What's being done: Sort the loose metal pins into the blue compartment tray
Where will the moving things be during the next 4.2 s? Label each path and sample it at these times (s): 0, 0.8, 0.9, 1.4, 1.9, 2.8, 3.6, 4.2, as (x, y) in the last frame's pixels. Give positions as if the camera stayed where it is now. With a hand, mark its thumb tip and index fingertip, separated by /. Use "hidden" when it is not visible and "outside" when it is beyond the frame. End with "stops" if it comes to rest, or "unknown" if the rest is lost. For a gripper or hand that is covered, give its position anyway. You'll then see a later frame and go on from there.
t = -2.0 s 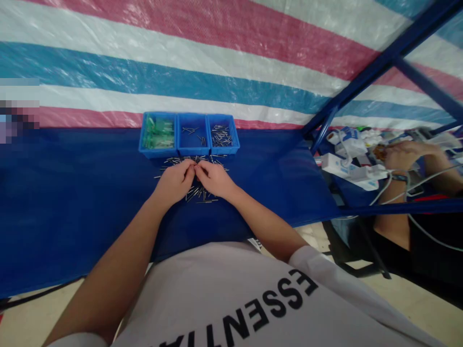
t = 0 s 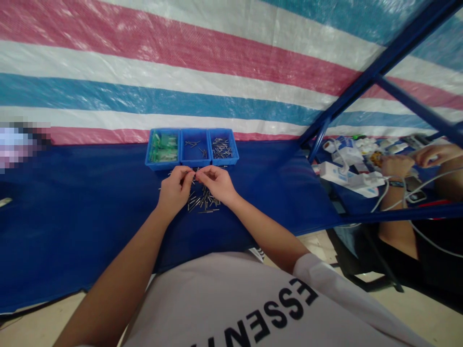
left hand: (192, 173)/(192, 172) (194, 175)/(191, 188) (193, 174)/(191, 187) (193, 175)/(192, 187) (194, 176)/(194, 181) (192, 174)/(193, 183) (193, 174)/(195, 178) (193, 175)/(195, 178)
right hand: (196, 173)/(196, 174) (197, 172)/(199, 183) (197, 173)/(197, 180) (199, 169)/(202, 184) (201, 167)/(204, 182) stops

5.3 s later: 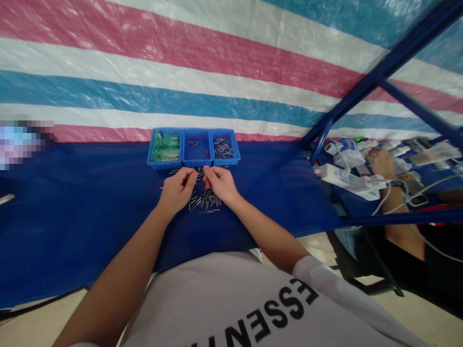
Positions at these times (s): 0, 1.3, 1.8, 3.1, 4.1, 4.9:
thin metal pin: (204, 170) (204, 169) (204, 170) (216, 162) (219, 160) (218, 157)
right hand: (204, 165)/(205, 181) (204, 166)/(205, 181) (204, 166)/(204, 181) (217, 156)/(214, 168) (220, 153)/(216, 163) (219, 160)/(217, 158)

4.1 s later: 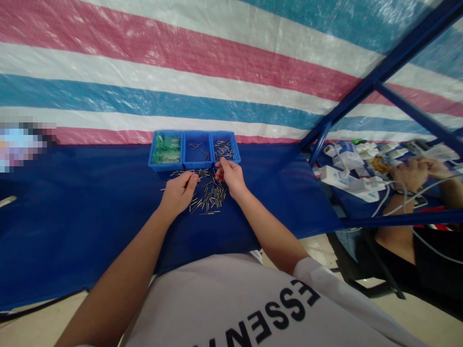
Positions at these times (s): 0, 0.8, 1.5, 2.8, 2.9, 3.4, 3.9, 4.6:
right hand: (220, 154)/(216, 165) (219, 162)/(217, 160) (222, 147)/(214, 149) (197, 189)/(195, 180) (199, 186)/(197, 181) (202, 184)/(199, 185) (205, 173)/(204, 167) (200, 170)/(200, 169)

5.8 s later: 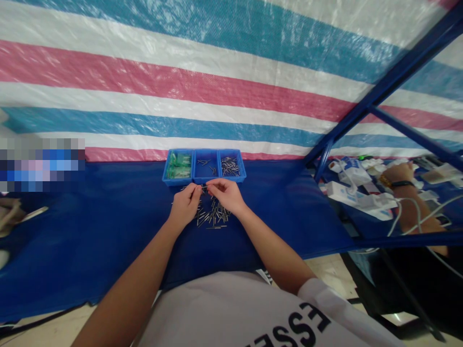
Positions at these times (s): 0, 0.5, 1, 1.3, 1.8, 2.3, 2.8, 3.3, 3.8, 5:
right hand: (207, 186)/(206, 185) (208, 185)/(206, 184) (208, 185)/(206, 183) (207, 186)/(205, 184) (206, 186)/(206, 186) (208, 186)/(209, 186) (206, 187)/(205, 190) (207, 188)/(203, 188) (205, 186)/(207, 187) (208, 181)/(210, 201)

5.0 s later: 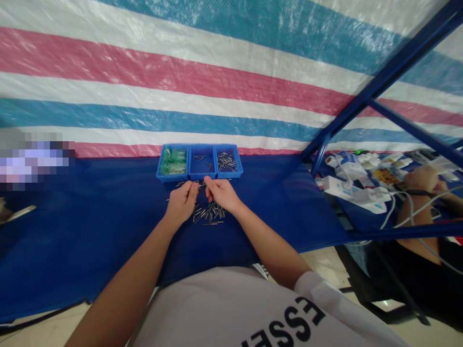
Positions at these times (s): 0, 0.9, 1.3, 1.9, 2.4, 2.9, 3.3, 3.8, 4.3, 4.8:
left hand: (197, 185)/(197, 194) (197, 184)/(200, 189) (198, 185)/(200, 190) (199, 186)/(200, 191) (199, 186)/(201, 192) (199, 186)/(201, 192) (200, 186)/(200, 193) (198, 186)/(200, 188) (201, 187)/(201, 184) (201, 186)/(200, 183)
right hand: (204, 176)/(207, 197) (204, 196)/(201, 192) (206, 196)/(202, 196) (210, 195)/(202, 195) (208, 196)/(202, 197) (207, 196)/(202, 197) (207, 198)/(203, 200) (206, 193)/(202, 195) (205, 183)/(205, 181) (203, 184)/(204, 182)

